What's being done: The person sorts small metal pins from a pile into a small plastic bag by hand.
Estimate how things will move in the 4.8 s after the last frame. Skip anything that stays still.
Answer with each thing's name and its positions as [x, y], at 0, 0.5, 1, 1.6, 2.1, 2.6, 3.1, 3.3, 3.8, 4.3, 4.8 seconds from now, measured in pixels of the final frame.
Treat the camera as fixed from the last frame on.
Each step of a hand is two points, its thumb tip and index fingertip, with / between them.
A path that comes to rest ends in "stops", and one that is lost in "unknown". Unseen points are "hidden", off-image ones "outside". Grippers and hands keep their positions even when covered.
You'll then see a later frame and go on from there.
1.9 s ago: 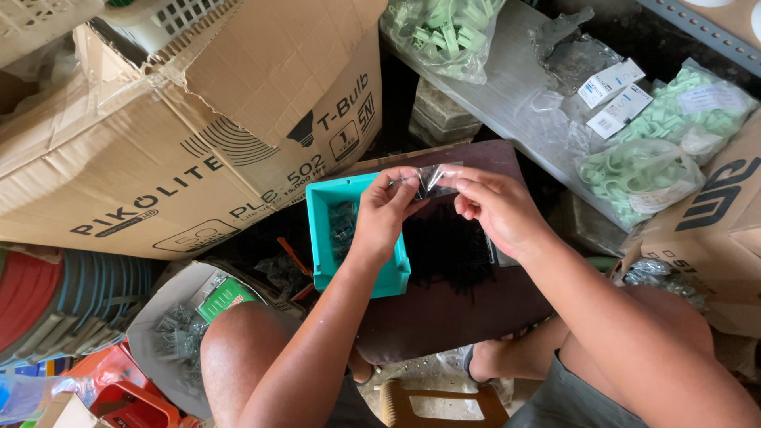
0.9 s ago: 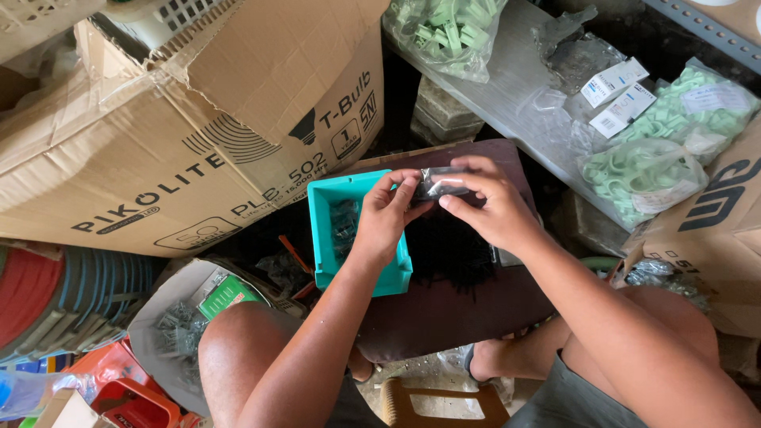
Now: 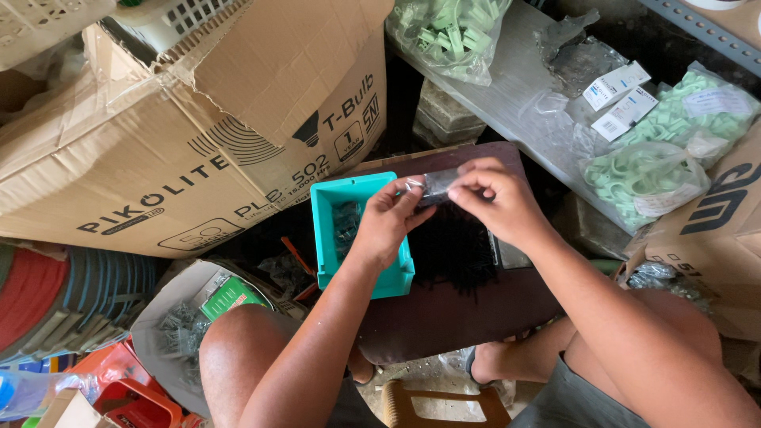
small clear plastic bag of pins: [434, 187] [424, 182] [424, 181] [423, 180] [421, 178] [424, 180] [425, 179] [425, 179] [426, 182] [423, 184] [423, 177]
left hand: [415, 187]/[421, 177] [395, 179]/[405, 175] [393, 180]/[405, 174] [392, 179]/[403, 172] [390, 177]/[400, 172] [394, 178]/[404, 173] [396, 178]/[407, 172] [396, 177]/[408, 172] [401, 180]/[412, 176] [397, 179]/[410, 174] [391, 177]/[403, 173]
right hand: [452, 196]/[453, 187] [444, 229]/[445, 228] [447, 234]/[441, 229] [442, 237]/[448, 233] [452, 197]/[448, 193] [468, 160]/[465, 149] [455, 173]/[455, 160] [456, 169]/[447, 156] [440, 183]/[434, 168] [446, 190]/[443, 176] [443, 226]/[443, 227]

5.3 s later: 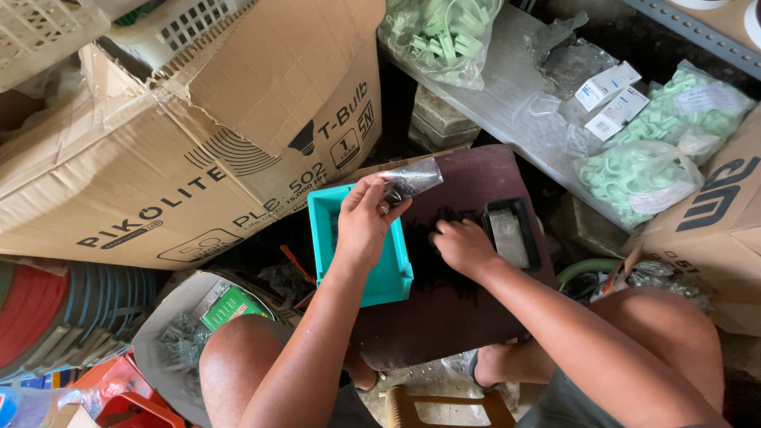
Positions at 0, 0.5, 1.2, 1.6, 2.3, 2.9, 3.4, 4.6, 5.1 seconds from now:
left hand: [379, 184]/[389, 180] [381, 184]/[391, 180] [388, 184]/[401, 178] [388, 185]/[401, 178] [392, 185]/[407, 179] [380, 182]/[395, 175] [380, 183]/[395, 175] [385, 184]/[400, 177] [394, 184]/[403, 177]
right hand: [441, 242]/[436, 241] [436, 208]/[436, 195] [451, 172]/[444, 161] [457, 175]/[442, 164] [427, 207]/[417, 180] [444, 205]/[441, 200] [440, 248]/[439, 249] [457, 176]/[447, 161] [457, 178]/[434, 168]

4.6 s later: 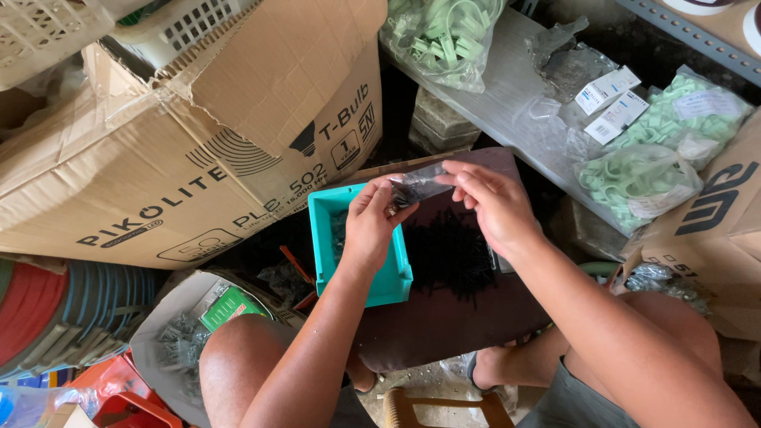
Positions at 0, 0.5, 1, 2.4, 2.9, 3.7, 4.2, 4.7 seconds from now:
left hand: [386, 185]/[401, 177] [395, 185]/[404, 178] [408, 192]/[411, 183] [389, 185]/[395, 179] [388, 183]/[394, 177] [391, 184]/[400, 178] [393, 185]/[404, 180] [400, 189]/[405, 180]
right hand: [458, 178]/[447, 162] [458, 180]/[435, 169] [428, 208]/[421, 183] [434, 251]/[428, 250] [431, 224]/[435, 214] [455, 174]/[461, 159] [450, 178]/[440, 167] [435, 194]/[425, 178]

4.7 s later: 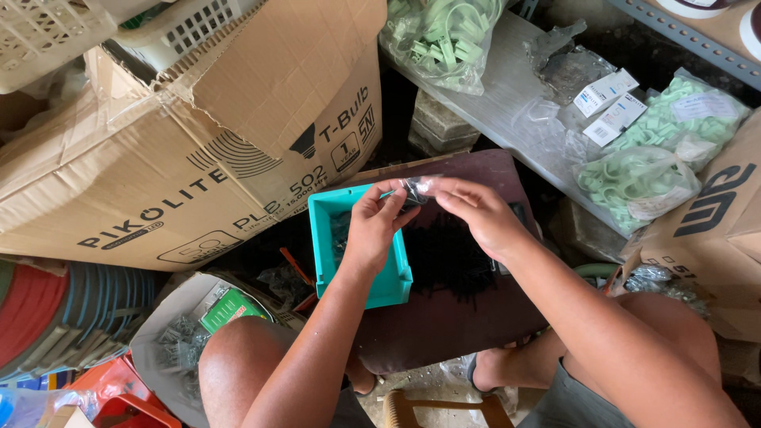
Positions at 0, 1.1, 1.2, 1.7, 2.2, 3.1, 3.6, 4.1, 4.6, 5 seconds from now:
small clear plastic bag of pins: [415, 190] [412, 189] [412, 189] [411, 188] [409, 185] [413, 197] [420, 187] [421, 203] [416, 218] [412, 231]
left hand: [399, 190]/[405, 182] [382, 186]/[392, 181] [382, 187]/[392, 183] [381, 185]/[390, 181] [376, 190]/[385, 184] [401, 189]/[407, 181] [406, 197]/[405, 184] [412, 203]/[413, 195] [401, 206]/[402, 201] [398, 210]/[404, 205]
right hand: [434, 195]/[425, 180] [429, 258]/[426, 252] [428, 256]/[423, 251] [426, 225]/[428, 226] [443, 167]/[443, 155] [419, 209]/[411, 186] [415, 203]/[424, 187] [433, 196]/[432, 191] [424, 209]/[422, 202] [420, 216]/[414, 209]

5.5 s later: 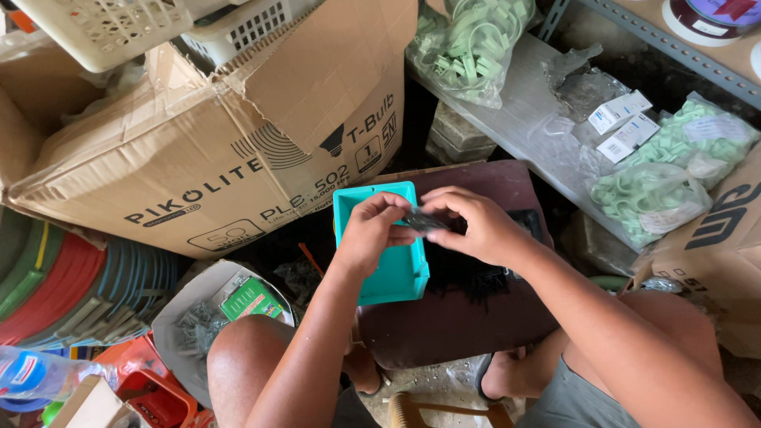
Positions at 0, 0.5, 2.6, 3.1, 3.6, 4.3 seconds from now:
small clear plastic bag of pins: [427, 222] [401, 236] hidden hidden hidden hidden
left hand: [402, 211]/[410, 207] [369, 195]/[375, 192] [429, 178]/[436, 176] [439, 179]/[446, 178] [449, 183]/[455, 182] [463, 193]/[466, 191]
right hand: [432, 234]/[423, 207] [407, 239]/[403, 230] unknown

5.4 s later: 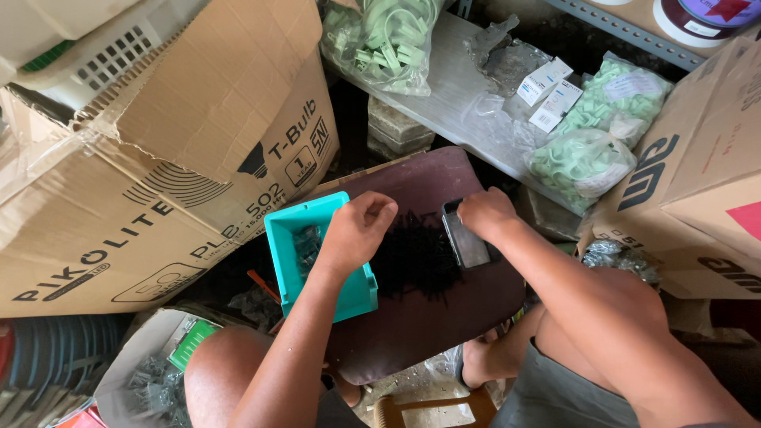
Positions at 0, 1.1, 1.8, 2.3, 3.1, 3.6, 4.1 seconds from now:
small clear plastic bag: hidden [378, 225] [384, 239] stops
left hand: [392, 210]/[395, 206] [378, 212]/[380, 208] [385, 220]/[398, 229] [381, 222]/[393, 231] [385, 225]/[393, 230] [392, 229]/[394, 225] [389, 222]/[393, 223]
right hand: [466, 213]/[472, 225] [416, 245]/[418, 234] [407, 251]/[403, 242] [416, 239]/[408, 233] [411, 191]/[407, 182] [403, 207]/[399, 199] [398, 217]/[396, 213]

